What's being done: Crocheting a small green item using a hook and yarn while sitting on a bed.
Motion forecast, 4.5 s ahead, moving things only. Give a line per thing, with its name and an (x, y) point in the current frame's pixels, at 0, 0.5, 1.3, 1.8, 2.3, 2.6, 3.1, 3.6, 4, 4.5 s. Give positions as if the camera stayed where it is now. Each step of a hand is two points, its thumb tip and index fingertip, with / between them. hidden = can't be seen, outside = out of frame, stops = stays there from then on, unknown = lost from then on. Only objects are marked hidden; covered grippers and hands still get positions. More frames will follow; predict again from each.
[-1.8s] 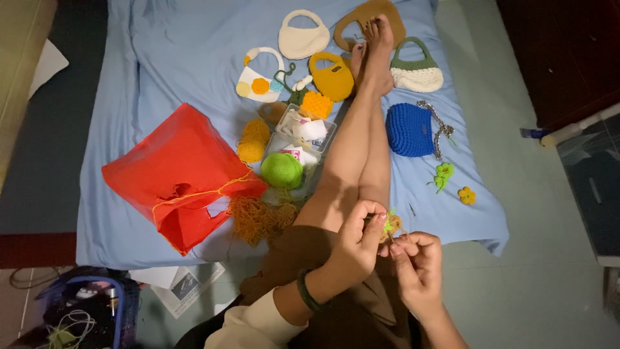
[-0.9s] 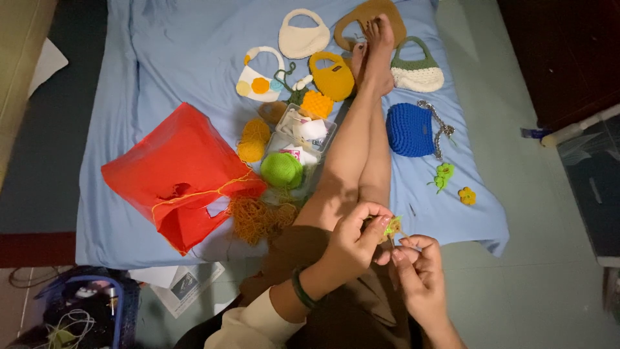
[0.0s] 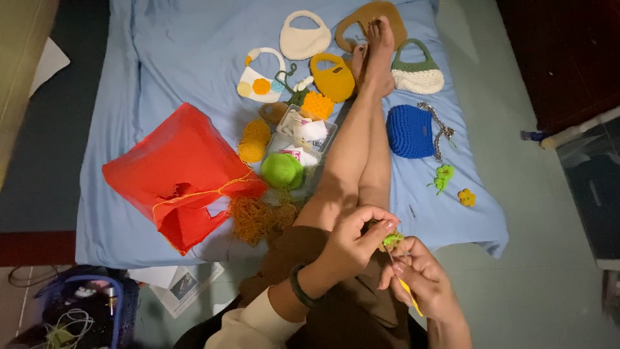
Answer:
small tan and green crochet flower: (391, 240) (389, 224) (389, 231) (390, 229) (394, 229) (388, 230) (385, 219) stops
yellow-handled crochet hook: (404, 283) (426, 270) (416, 250) (427, 240) (416, 246) (416, 248) (412, 256) (405, 255) (401, 254) (400, 253)
left hand: (390, 224)/(395, 223) (386, 215)/(385, 200) (386, 223)/(382, 223) (382, 219)/(381, 225) (386, 226)/(381, 209) (377, 218)/(376, 204) (372, 217)/(376, 209) (373, 223)/(378, 209) (368, 226)/(377, 207) (379, 226)/(379, 214)
right hand: (395, 265)/(394, 260) (405, 256)/(408, 244) (400, 228)/(397, 223) (410, 222)/(406, 235) (397, 224)/(393, 225) (398, 229)/(392, 228) (412, 244)/(411, 240) (404, 248)/(407, 222) (400, 248)/(397, 223) (399, 248)/(395, 224)

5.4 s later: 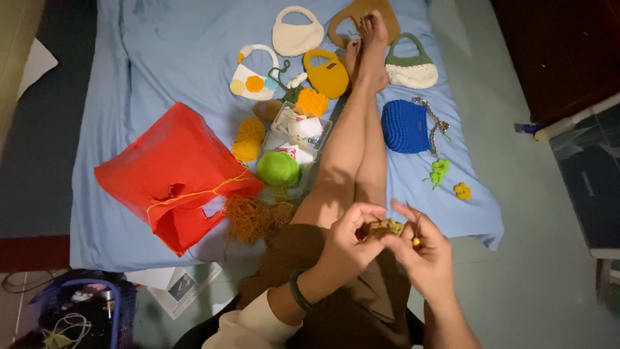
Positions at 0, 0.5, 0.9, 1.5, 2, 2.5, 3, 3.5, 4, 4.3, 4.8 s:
small tan and green crochet flower: (385, 229) (389, 233) (387, 225) (383, 218) (377, 214) (371, 220) (376, 237) (380, 234) (377, 224) stops
yellow-handled crochet hook: (416, 242) (427, 235) (424, 243) (414, 249) (414, 254) (413, 248) (423, 248) (430, 255) (407, 251) (403, 253) (403, 255)
left hand: (389, 235)/(383, 216) (383, 231)/(384, 222) (378, 226)/(376, 208) (374, 219)/(369, 209) (370, 220)/(361, 199) (378, 231)/(382, 208) (375, 227)/(380, 225) (375, 217)/(383, 220) (366, 213)/(377, 205) (364, 215)/(379, 207) (364, 219)/(379, 210)
right hand: (386, 236)/(391, 218) (402, 221)/(403, 227) (430, 213)/(407, 202) (392, 231)/(394, 239) (412, 225)/(408, 230) (387, 237)/(385, 241) (404, 229)/(410, 253) (435, 237)/(428, 237) (405, 249)/(395, 227) (401, 249)/(387, 227) (399, 250)/(384, 230)

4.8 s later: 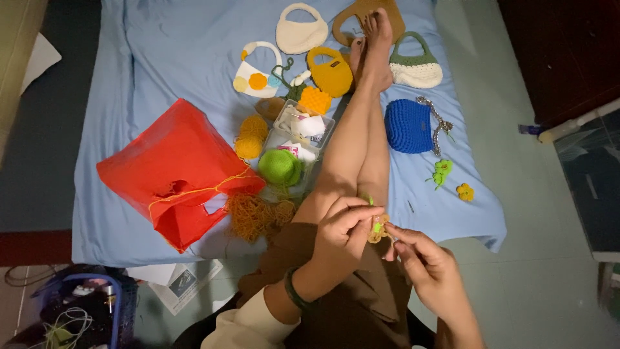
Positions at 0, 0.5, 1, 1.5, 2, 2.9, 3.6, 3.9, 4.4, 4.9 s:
left hand: (366, 217)/(381, 210) (365, 219)/(383, 216) (366, 219)/(381, 215) (367, 222)/(382, 219) (368, 220)/(382, 218) (368, 221)/(382, 220) (378, 223)/(389, 222) (383, 221)/(397, 216) (380, 212)/(389, 209) (380, 218)/(388, 214)
right hand: (400, 249)/(385, 230) (400, 251)/(385, 234) (399, 249)/(386, 234) (399, 252)/(384, 237) (400, 251)/(386, 235) (401, 254)/(386, 242) (397, 249)/(387, 247) (397, 239)/(396, 240) (400, 240)/(396, 229) (402, 246)/(398, 234)

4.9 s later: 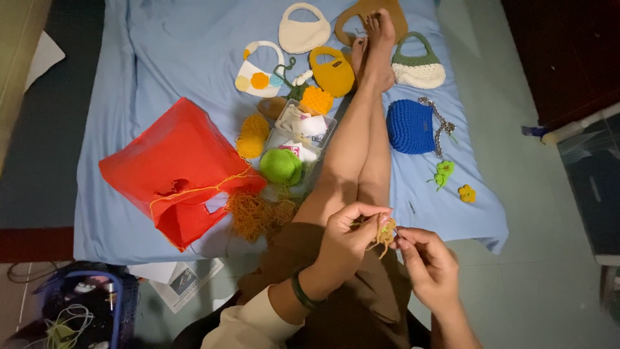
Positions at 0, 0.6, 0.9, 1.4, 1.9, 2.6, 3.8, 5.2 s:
small tan and green crochet flower: (386, 233) (380, 237) (380, 238) (382, 238) (384, 224) (390, 219) (386, 241) (373, 223)
yellow-handled crochet hook: (409, 250) (409, 256) (408, 260) (411, 274) (435, 267) (427, 236) (421, 221) (402, 249)
left hand: (382, 218)/(390, 215) (379, 221)/(391, 218) (381, 222)/(391, 218) (385, 224)/(390, 220) (373, 220)/(386, 207) (383, 227)/(381, 196) (387, 230)/(368, 239) (369, 224)/(369, 200)
right hand: (404, 247)/(400, 234) (405, 253)/(398, 243) (406, 256)/(397, 246) (406, 274)/(393, 264) (420, 269)/(419, 269) (435, 212)/(405, 203) (398, 209)/(394, 205) (398, 246)/(390, 225)

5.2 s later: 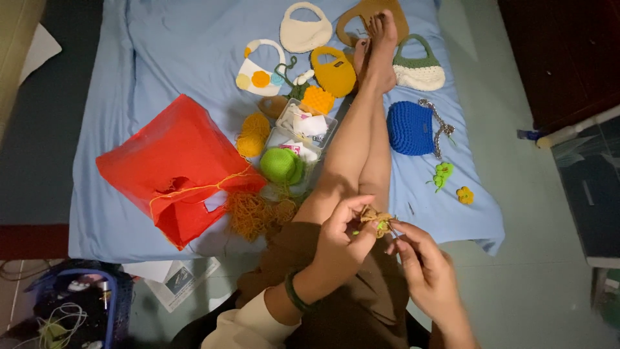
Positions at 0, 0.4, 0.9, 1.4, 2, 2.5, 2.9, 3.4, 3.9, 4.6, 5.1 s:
small tan and green crochet flower: (376, 223) (378, 225) (379, 231) (380, 232) (381, 235) (382, 236) (382, 236) (382, 238) (383, 241) (380, 244) (383, 236)
yellow-handled crochet hook: (404, 249) (405, 252) (403, 253) (403, 251) (406, 256) (407, 256) (407, 255) (407, 255) (407, 255) (406, 255) (402, 264)
left hand: (372, 224)/(372, 200) (372, 227)/(382, 210) (372, 227)/(383, 212) (374, 226)/(384, 212) (377, 228)/(386, 215) (378, 230)/(388, 216) (378, 230)/(386, 216) (380, 230)/(386, 217) (377, 229)/(387, 222) (377, 227)/(391, 227) (382, 224)/(395, 220)
right hand: (401, 246)/(393, 226) (403, 248)/(393, 229) (402, 251)/(390, 233) (403, 250)/(390, 231) (408, 251)/(392, 234) (411, 250)/(394, 235) (409, 251)/(393, 236) (407, 249)/(393, 234) (408, 249)/(394, 242) (403, 251)/(396, 252) (395, 241)/(395, 247)

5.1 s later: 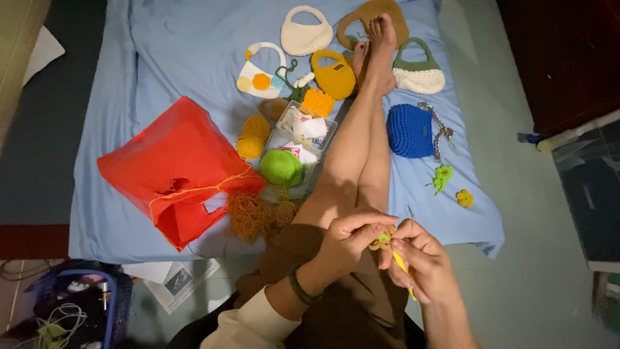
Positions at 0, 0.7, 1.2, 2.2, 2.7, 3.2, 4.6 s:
small tan and green crochet flower: (383, 238) (381, 235) (383, 242) (376, 248) (378, 249) (375, 243) (387, 239)
yellow-handled crochet hook: (401, 266) (401, 254) (408, 251) (407, 267) (411, 263) (406, 281) (410, 240)
left hand: (382, 225)/(395, 221) (380, 215)/(388, 214) (383, 221)/(392, 222) (387, 229)/(384, 210) (388, 231)/(385, 210) (382, 224)/(379, 205) (377, 229)/(379, 230)
right hand: (394, 242)/(394, 248) (396, 240)/(395, 235) (400, 246)/(403, 235) (402, 259)/(406, 258) (403, 257)/(407, 255) (400, 277)/(402, 275) (394, 232)/(392, 239)

